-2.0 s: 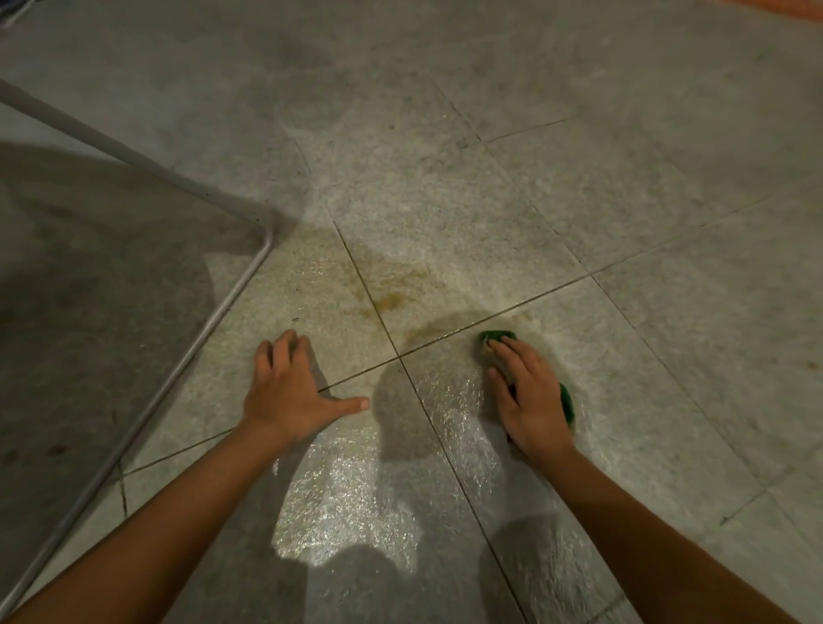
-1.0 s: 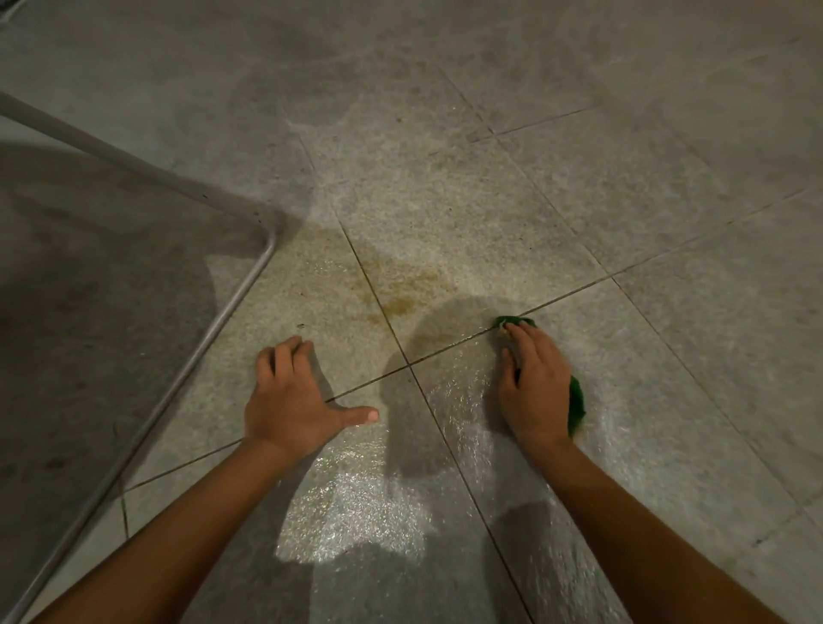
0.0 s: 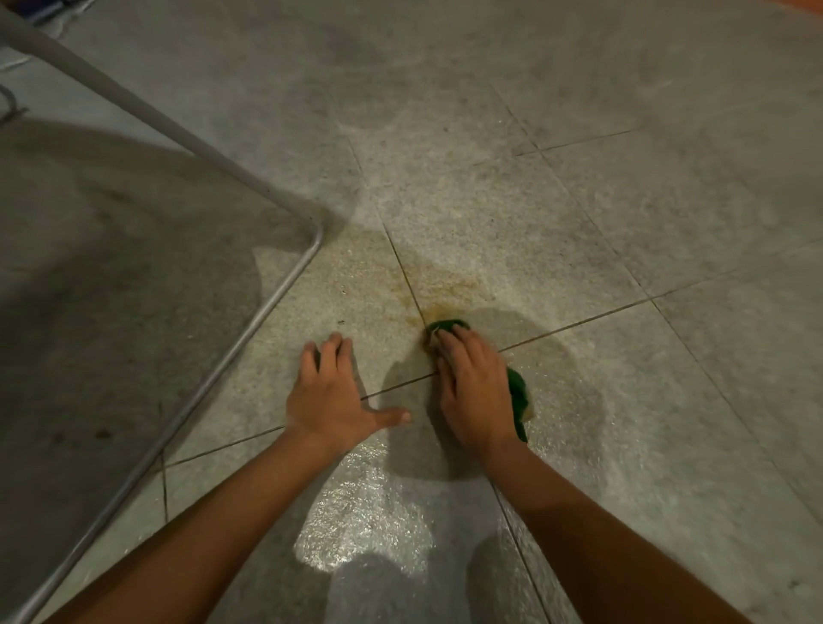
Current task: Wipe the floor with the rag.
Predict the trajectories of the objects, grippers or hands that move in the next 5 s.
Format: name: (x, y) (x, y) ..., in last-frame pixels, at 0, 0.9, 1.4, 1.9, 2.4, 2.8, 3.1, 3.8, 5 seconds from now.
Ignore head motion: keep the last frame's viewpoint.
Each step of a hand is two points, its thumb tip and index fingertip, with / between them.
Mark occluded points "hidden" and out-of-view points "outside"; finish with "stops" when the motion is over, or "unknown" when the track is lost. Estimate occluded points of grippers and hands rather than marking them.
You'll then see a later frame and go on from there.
green and tan rag: (480, 380) (474, 355) (428, 353) (449, 370) (457, 357) (406, 313) (413, 337) (413, 323) (456, 336)
left hand: (414, 411)/(346, 327) (381, 411)/(321, 325) (380, 411)/(318, 327) (380, 416)/(318, 328) (356, 397)/(300, 313) (351, 398)/(299, 314) (352, 397)/(300, 313) (349, 396)/(299, 312) (380, 364)/(333, 295)
right hand: (444, 357)/(442, 339) (444, 337)/(442, 320) (389, 348)/(378, 329) (410, 359)/(402, 340) (422, 343)/(415, 324) (378, 315)/(362, 291) (374, 329)/(364, 314) (373, 308)/(369, 296) (422, 325)/(415, 310)

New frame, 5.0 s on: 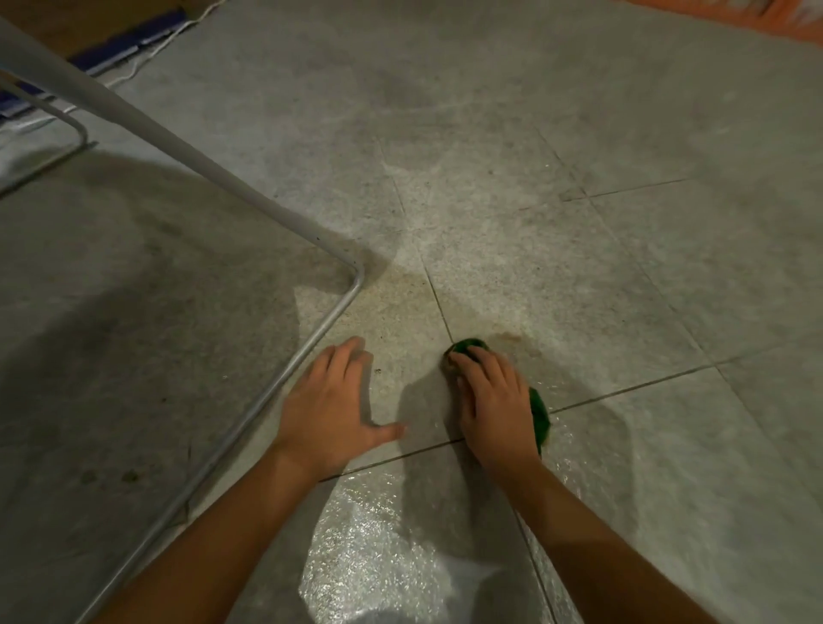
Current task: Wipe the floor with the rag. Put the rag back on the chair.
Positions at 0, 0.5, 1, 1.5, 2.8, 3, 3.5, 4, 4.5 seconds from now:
green and tan rag: (499, 394) (548, 371) (563, 381) (532, 368) (431, 387) (462, 391) (392, 452) (439, 455) (329, 458)
left hand: (420, 426)/(372, 343) (439, 415)/(395, 329) (439, 414)/(395, 328) (387, 420)/(350, 351) (271, 407)/(278, 396) (298, 413)/(306, 411) (349, 442)/(336, 419) (354, 439)/(357, 415) (215, 447)/(227, 428)
right hand: (463, 381)/(455, 361) (517, 339)/(520, 320) (528, 349)/(531, 329) (501, 346)/(515, 320) (409, 362)/(411, 333) (445, 347)/(457, 321) (402, 418)/(420, 378) (382, 457)/(449, 395) (292, 450)/(306, 425)

